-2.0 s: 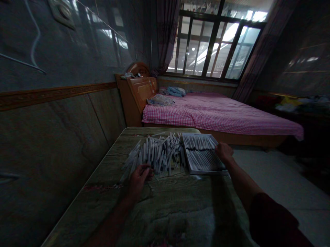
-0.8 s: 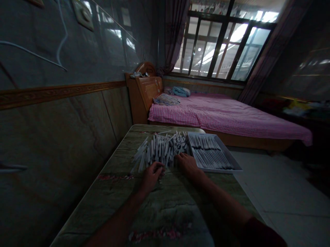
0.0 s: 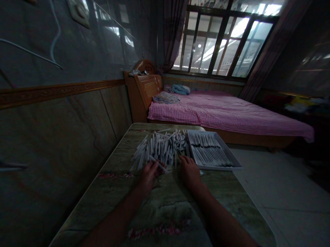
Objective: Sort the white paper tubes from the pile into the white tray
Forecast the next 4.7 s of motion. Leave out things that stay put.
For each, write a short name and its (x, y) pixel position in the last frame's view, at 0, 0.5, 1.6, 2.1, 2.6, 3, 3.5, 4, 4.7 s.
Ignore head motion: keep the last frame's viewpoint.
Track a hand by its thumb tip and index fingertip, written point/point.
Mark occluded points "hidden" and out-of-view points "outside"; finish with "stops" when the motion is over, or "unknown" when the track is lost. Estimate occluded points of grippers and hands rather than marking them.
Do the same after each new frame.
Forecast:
white tube (pen barrel): (158, 163) (158, 162) (159, 163) (159, 164) (152, 161) (150, 159) (151, 160) (160, 166) (157, 162)
thin black pen refill: hidden hidden (179, 158) (180, 159) (179, 160) (178, 158) (178, 158) (172, 171) hidden
left hand: (160, 161)/(159, 162) (161, 163)/(158, 161) (160, 162)/(159, 161) (159, 162)/(157, 161) (152, 159)/(151, 157) (147, 157)/(147, 156) (150, 157)/(148, 156) (165, 166)/(164, 166) (160, 162)/(159, 162)
right hand: (183, 165)/(179, 158) (183, 164)/(181, 163) (186, 168)/(184, 167) (187, 168)/(185, 167) (189, 165)/(188, 165) (182, 167)/(180, 169) (182, 169)/(179, 170) (175, 173)/(176, 174) (179, 164)/(177, 164)

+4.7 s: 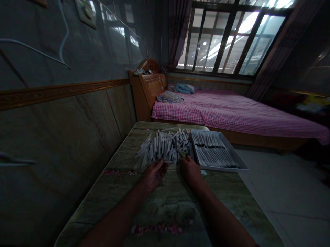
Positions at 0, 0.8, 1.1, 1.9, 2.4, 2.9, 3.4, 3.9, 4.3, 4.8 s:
white tube (pen barrel): (160, 161) (164, 163) (163, 163) (166, 166) stops
left hand: (164, 160)/(163, 161) (167, 163)/(165, 162) (167, 163)/(165, 162) (168, 166)/(166, 165) (169, 165)/(167, 166) (168, 164)/(166, 165) (169, 165)/(167, 165) (170, 165)/(168, 167) stops
right hand: (183, 164)/(180, 163) (176, 166)/(177, 164) (176, 167)/(177, 165) (178, 170)/(176, 173) (178, 168)/(177, 173) (178, 167)/(177, 175) (178, 168)/(177, 172) (177, 169)/(178, 176) stops

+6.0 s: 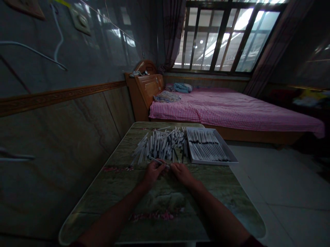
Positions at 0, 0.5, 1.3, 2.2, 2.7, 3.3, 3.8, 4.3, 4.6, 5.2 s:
white tube (pen barrel): (160, 162) hidden hidden (166, 156) (160, 160) (162, 161) (163, 159) (211, 137) (215, 136) hidden
left hand: (167, 164)/(164, 164) (172, 160)/(174, 158) (148, 155)/(152, 153) (156, 155)/(155, 150) (151, 153)/(149, 154) (156, 156)/(154, 156) (156, 153)/(155, 152) (159, 155)/(156, 153) (160, 156)/(158, 155) (164, 162)/(166, 161)
right hand: (169, 164)/(171, 175) (183, 153)/(181, 158) (181, 154)/(179, 159) (175, 161)/(174, 164) (171, 167)/(167, 165) (170, 167)/(168, 169) (168, 164)/(169, 170) (213, 140)/(212, 142) (220, 139)/(219, 142) (187, 155)/(186, 153)

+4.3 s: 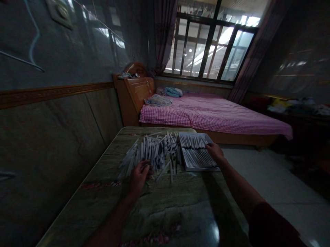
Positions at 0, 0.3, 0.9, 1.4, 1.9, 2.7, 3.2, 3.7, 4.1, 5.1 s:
white tube (pen barrel): (163, 172) (163, 172) (163, 172) (163, 171) (156, 168) (148, 165) stops
thin black pen refill: hidden hidden hidden hidden hidden (177, 164) (177, 171) (174, 169) (168, 176) hidden
left hand: (151, 164)/(148, 162) (152, 165)/(150, 164) (157, 172)/(159, 170) (160, 177)/(163, 175) (161, 172)/(161, 172) (156, 167)/(155, 169) (155, 166)/(154, 169) (150, 164)/(148, 167) stops
right hand: (206, 145)/(204, 147) (212, 144)/(211, 146) (182, 162)/(179, 160) (176, 178)/(173, 172) (167, 179)/(162, 174) (184, 176)/(181, 174) (186, 178)/(183, 175) (181, 178)/(180, 175) (172, 183)/(168, 180) (170, 172)/(167, 169)

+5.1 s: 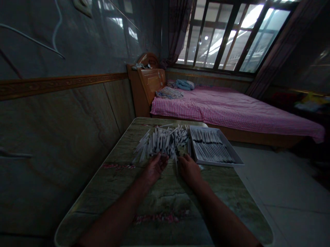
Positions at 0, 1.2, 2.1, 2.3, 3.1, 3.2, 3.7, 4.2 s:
white tube (pen barrel): (159, 155) (164, 159) stops
left hand: (161, 153)/(161, 154) (171, 161)/(168, 160) (173, 163)/(169, 162) stops
right hand: (180, 162)/(177, 159) (178, 165)/(177, 165) (178, 165)/(177, 171) (178, 165)/(176, 172) (178, 166)/(177, 171) (178, 166)/(177, 170) (178, 166)/(179, 172) (179, 165)/(178, 174)

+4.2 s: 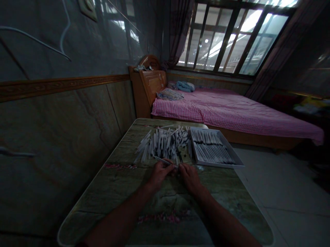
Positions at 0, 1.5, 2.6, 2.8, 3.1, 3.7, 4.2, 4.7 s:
white tube (pen barrel): (164, 161) (173, 154) (173, 154) (173, 155) (173, 156) (169, 158) stops
left hand: (176, 165)/(172, 165) (158, 154)/(157, 151) (163, 155)/(160, 151) (161, 153)/(159, 149) (159, 152)/(156, 149) (159, 152)/(157, 153) (161, 155)/(159, 155) (163, 154)/(159, 153)
right hand: (180, 165)/(179, 174) (183, 161)/(180, 163) (183, 160)/(181, 161) (183, 162)/(181, 162) (183, 162)/(180, 162) (181, 164)/(179, 164) (181, 166)/(178, 166) (179, 168)/(181, 175)

